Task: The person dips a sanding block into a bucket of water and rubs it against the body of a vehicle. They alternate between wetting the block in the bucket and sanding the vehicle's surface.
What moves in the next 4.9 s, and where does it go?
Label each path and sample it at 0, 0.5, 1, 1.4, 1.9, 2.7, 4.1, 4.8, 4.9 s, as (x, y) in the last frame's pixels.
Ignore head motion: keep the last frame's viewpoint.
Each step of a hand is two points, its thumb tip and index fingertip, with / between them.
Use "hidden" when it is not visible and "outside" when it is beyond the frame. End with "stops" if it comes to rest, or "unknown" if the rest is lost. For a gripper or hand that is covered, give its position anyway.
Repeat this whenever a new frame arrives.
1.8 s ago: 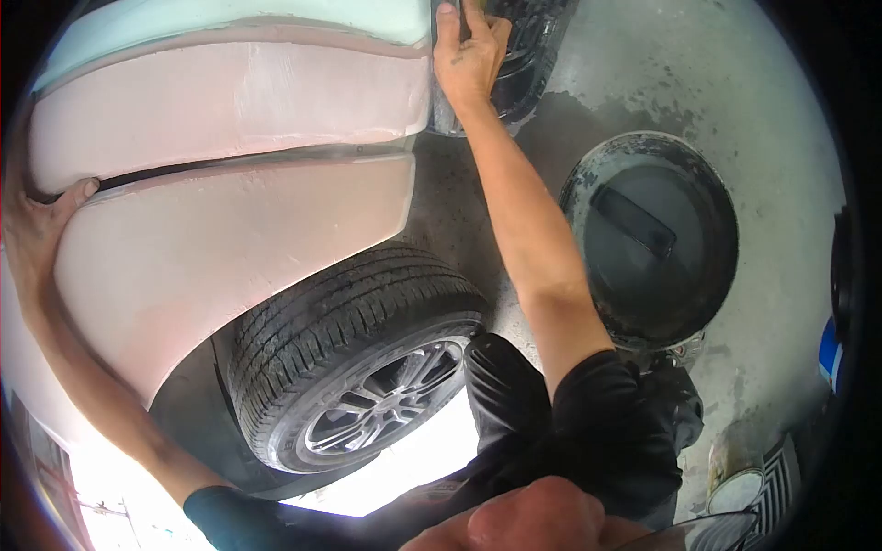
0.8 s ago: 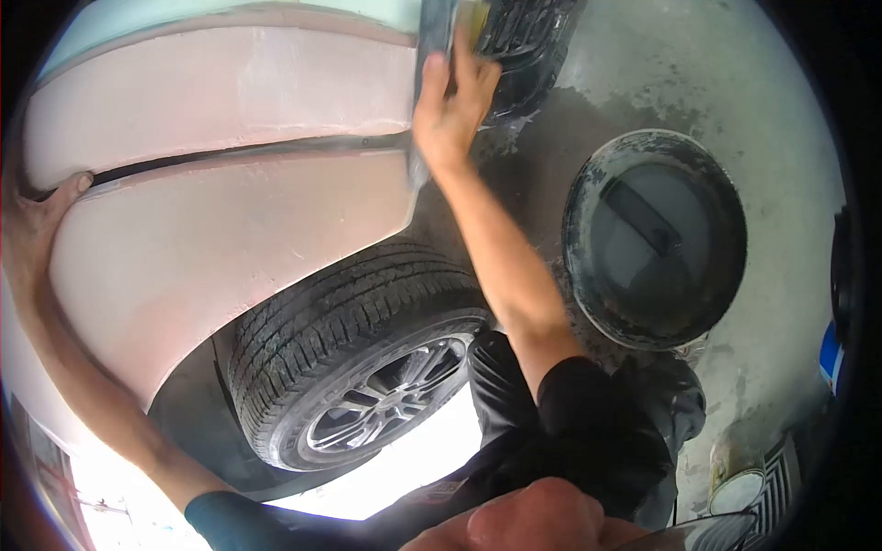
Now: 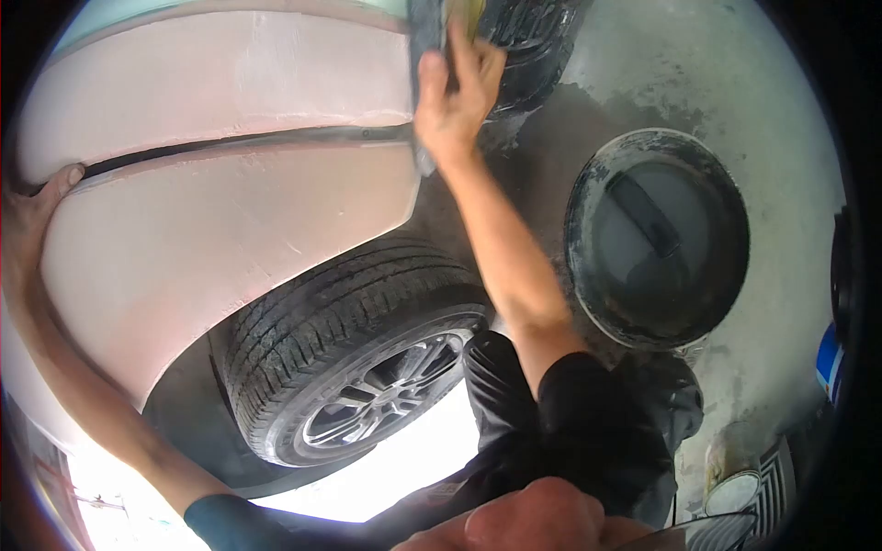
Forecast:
sanding block wrapped in grey sandpaper: (438, 66) (461, 36) (467, 29) (458, 33) (447, 43) (514, 36) (741, 161) (445, 119) (448, 112)
right hand: (427, 43)/(461, 8) (464, 7)/outside outside outside (445, 12)/outside outside (806, 130)/(777, 111) (421, 141)/(453, 96) (425, 122)/(457, 79)

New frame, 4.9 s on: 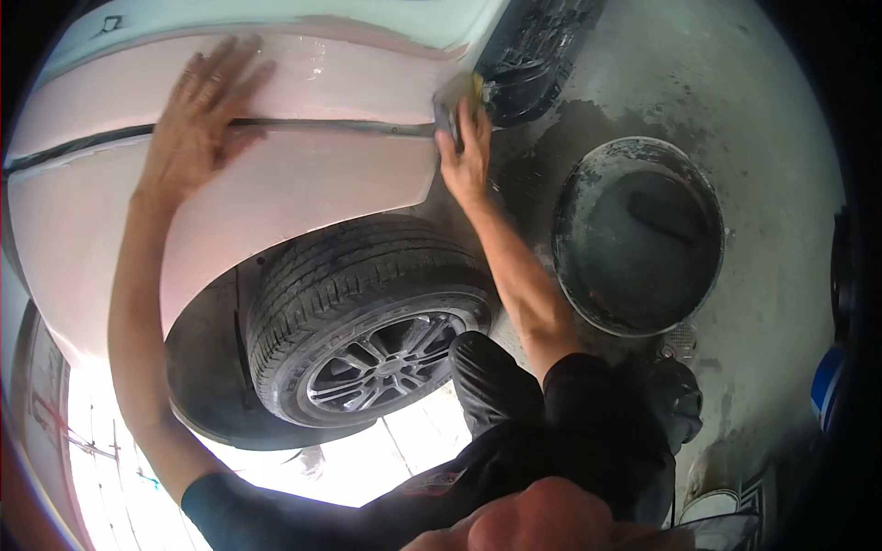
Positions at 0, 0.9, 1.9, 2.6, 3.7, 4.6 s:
sanding block wrapped in grey sandpaper: (456, 117) (465, 97) (464, 104) (448, 111) (380, 85) (344, 76)
left hand: (258, 132)/(270, 60) (241, 126)/(239, 32) (237, 124)/(238, 33) (227, 118)/(225, 37) (241, 113)/(220, 36) (241, 119)/(218, 39)
right hand: (438, 124)/(465, 91) (445, 103)/(472, 71) (447, 112)/(472, 80) (429, 125)/(453, 88) (363, 117)/(372, 69) (332, 114)/(320, 69)

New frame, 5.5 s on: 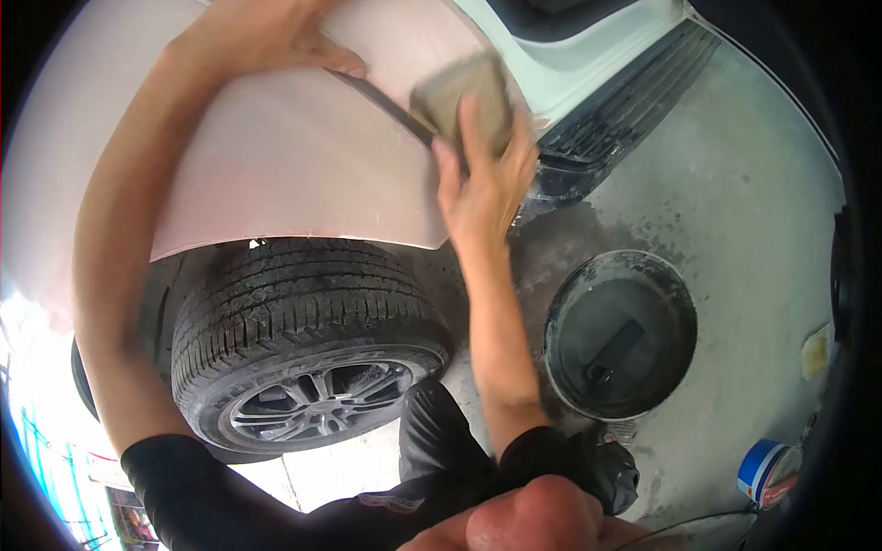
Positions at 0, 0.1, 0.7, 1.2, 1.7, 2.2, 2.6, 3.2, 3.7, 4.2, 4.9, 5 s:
sanding block wrapped in grey sandpaper: (469, 117) (500, 78) (455, 140) (492, 66) (505, 82) (477, 145) (456, 124) (475, 77) (456, 131) (496, 65) (480, 127) (524, 90)
right hand: (438, 141)/(466, 93) (456, 102)/(489, 54) (428, 158)/(456, 106) (447, 101)/(479, 45) (458, 118)/(495, 67) (445, 165)/(479, 119) (427, 145)/(457, 92) (441, 108)/(477, 52) (428, 147)/(457, 97) (453, 103)/(488, 52) (450, 157)/(485, 114) (475, 121)/(517, 79)

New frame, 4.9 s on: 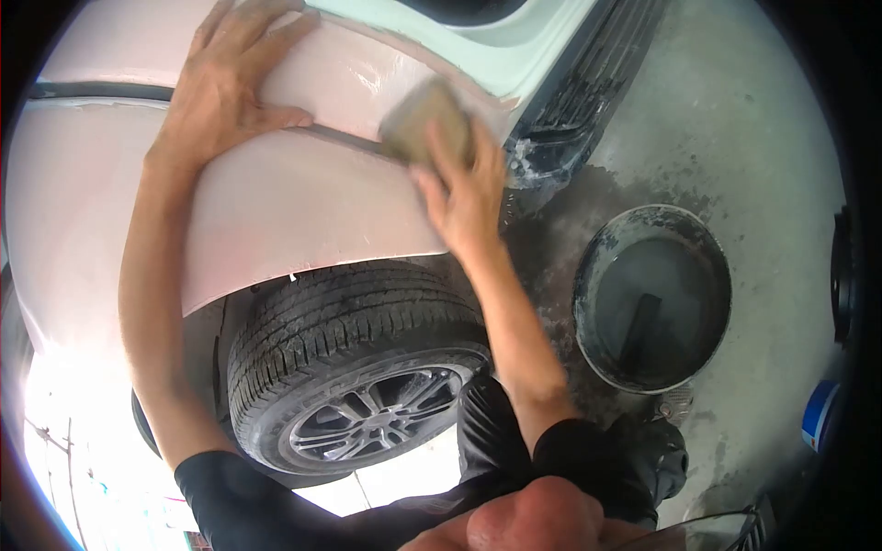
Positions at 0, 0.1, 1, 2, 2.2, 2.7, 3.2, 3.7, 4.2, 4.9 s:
sanding block wrapped in grey sandpaper: (431, 131) (460, 81) (426, 75) (439, 117) (469, 95) (460, 160) (581, 191) (711, 200) (735, 217) (659, 189)
left hand: (297, 117)/(321, 11) (300, 116)/(322, 12) (303, 116)/(310, 17) (306, 119)/(309, 14) (294, 113)/(324, 14) (292, 112)/(318, 17) (381, 136)/(401, 40) (565, 217)/(574, 182) (657, 325)/(652, 317) (415, 147)/(467, 93)
right hand: (416, 166)/(428, 118) (427, 126)/(446, 74) (405, 129)/(407, 81) (420, 156)/(433, 108) (441, 131)/(464, 87) (441, 177)/(468, 137) (599, 149)/(614, 139) (751, 167)/(742, 164) (773, 185)/(766, 183) (687, 151)/(693, 144)

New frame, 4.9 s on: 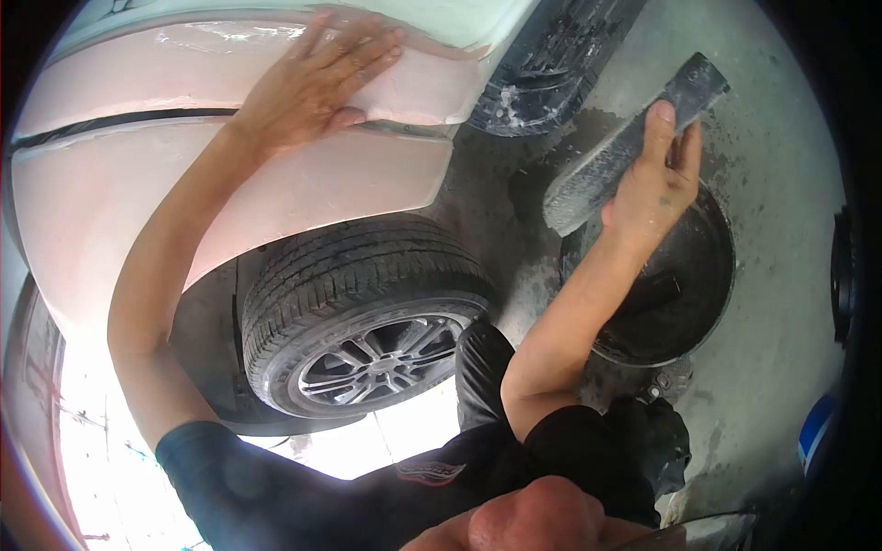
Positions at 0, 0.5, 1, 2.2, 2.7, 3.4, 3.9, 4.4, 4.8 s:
sanding block wrapped in grey sandpaper: (634, 145) (671, 140) (585, 128) (487, 95) (461, 105) (462, 119) (495, 89) (478, 92) (455, 103)
left hand: (366, 114)/(407, 54) (455, 139)/(485, 90) (324, 138)/(360, 54) (322, 117)/(324, 9) (320, 116)/(325, 10) (317, 114)/(320, 11) (321, 118)/(327, 12) (317, 117)/(321, 13) (315, 117)/(319, 14)
right hand: (665, 101)/(682, 94) (704, 96)/(718, 97) (601, 77)/(626, 67) (466, 77)/(502, 53) (450, 82)/(484, 52) (446, 98)/(478, 67) (469, 79)/(498, 53) (460, 87)/(489, 57) (437, 97)/(467, 60)

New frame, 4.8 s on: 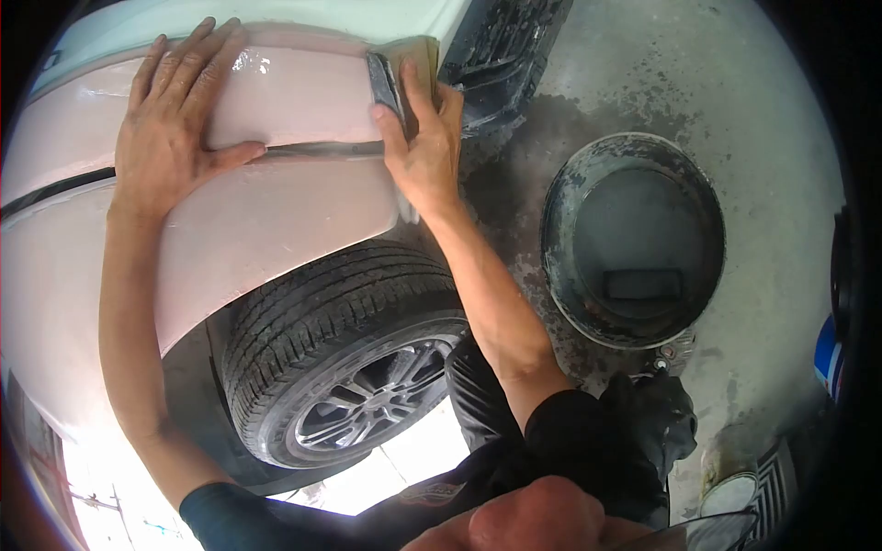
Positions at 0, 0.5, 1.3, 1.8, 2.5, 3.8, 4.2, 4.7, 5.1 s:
sanding block wrapped in grey sandpaper: (405, 110) (433, 92) (416, 111) (398, 113) (360, 123) (288, 130) (284, 140) (268, 66) (283, 27)
left hand: (253, 151)/(244, 30) (253, 152)/(243, 28) (255, 147)/(249, 28) (251, 148)/(244, 29) (249, 142)/(239, 21) (174, 155)/(125, 61) stops
right hand: (385, 106)/(412, 60) (400, 93)/(430, 52) (396, 112)/(426, 70) (380, 129)/(402, 82) (347, 150)/(340, 105) (294, 152)/(266, 112) (287, 175)/(257, 138) (257, 120)/(216, 82) (275, 91)/(257, 31)

